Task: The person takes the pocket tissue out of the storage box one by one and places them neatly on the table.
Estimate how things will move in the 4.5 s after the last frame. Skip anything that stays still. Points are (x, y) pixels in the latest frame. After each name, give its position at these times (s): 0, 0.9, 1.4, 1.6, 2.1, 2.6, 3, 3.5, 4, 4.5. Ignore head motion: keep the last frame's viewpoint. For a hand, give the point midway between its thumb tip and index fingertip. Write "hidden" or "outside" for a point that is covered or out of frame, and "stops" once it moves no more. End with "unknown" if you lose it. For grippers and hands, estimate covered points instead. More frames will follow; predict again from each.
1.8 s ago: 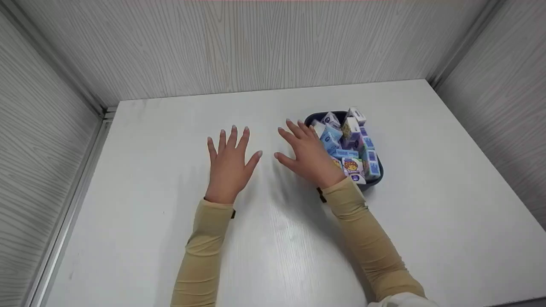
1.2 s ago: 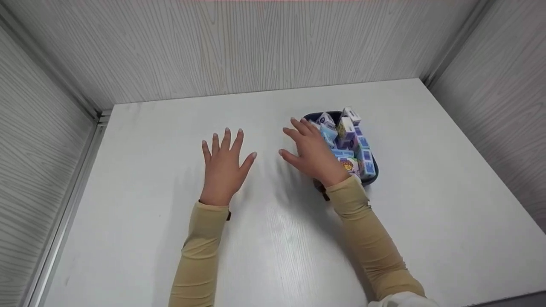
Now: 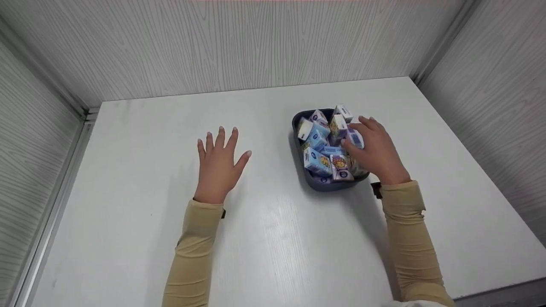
right hand: (343, 131) (360, 142) (354, 141) stops

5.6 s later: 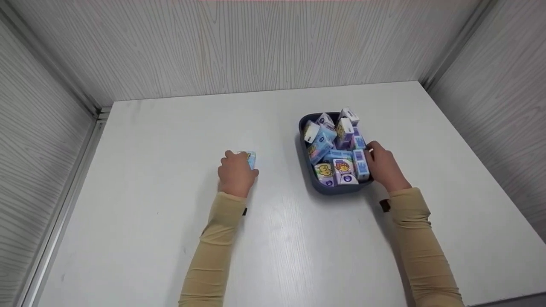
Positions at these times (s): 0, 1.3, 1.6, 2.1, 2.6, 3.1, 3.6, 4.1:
light blue tissue pack with yellow cartoon: (246, 159) (225, 150) (220, 147) stops
left hand: (248, 161) (226, 151) (222, 147) (228, 144) (272, 138) (311, 151) (322, 151) (325, 148)

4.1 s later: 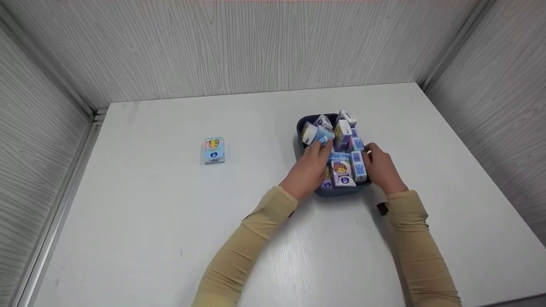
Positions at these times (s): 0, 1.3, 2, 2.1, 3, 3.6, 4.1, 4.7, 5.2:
light blue tissue pack with green top: (320, 151) hidden (316, 155) (316, 156) (282, 153) (275, 166) (271, 167) (259, 157) (238, 145)
left hand: (323, 150) (320, 155) (318, 153) (317, 154) (282, 153) (274, 162) (273, 174) (262, 162) (243, 150)

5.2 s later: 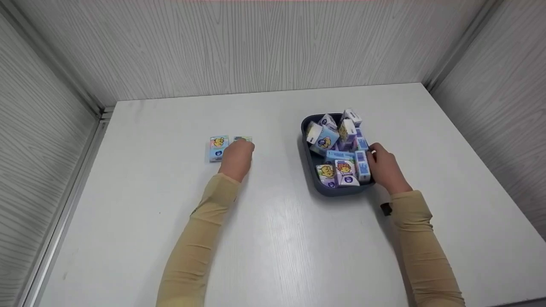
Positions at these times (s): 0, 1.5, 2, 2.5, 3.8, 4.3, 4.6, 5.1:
left hand: (247, 148) (245, 145) (279, 145) (327, 160) (343, 171) (344, 169) (341, 168) (336, 160)

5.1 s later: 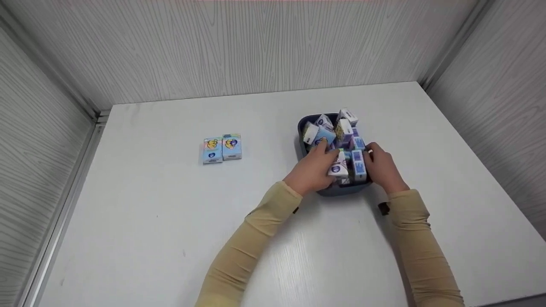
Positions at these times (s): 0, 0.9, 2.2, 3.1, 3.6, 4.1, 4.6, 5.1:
white and lilac tissue pack with cartoon girl: (339, 165) (285, 159) (259, 147) (250, 141) stops
left hand: (333, 160) (281, 154) (264, 156) (253, 145) (256, 146) (297, 150) (323, 163) (327, 172)

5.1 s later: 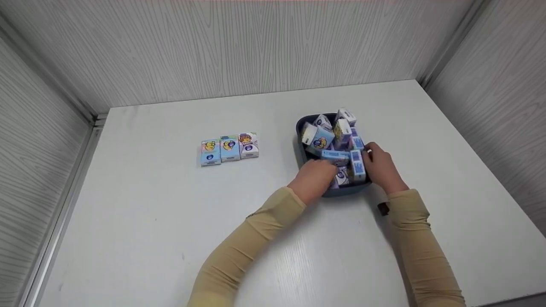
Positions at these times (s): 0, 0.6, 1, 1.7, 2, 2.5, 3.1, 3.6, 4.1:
left hand: (326, 172) (331, 175) (329, 168) (335, 175) (334, 174) (335, 166) (319, 149) (290, 150) (286, 169)

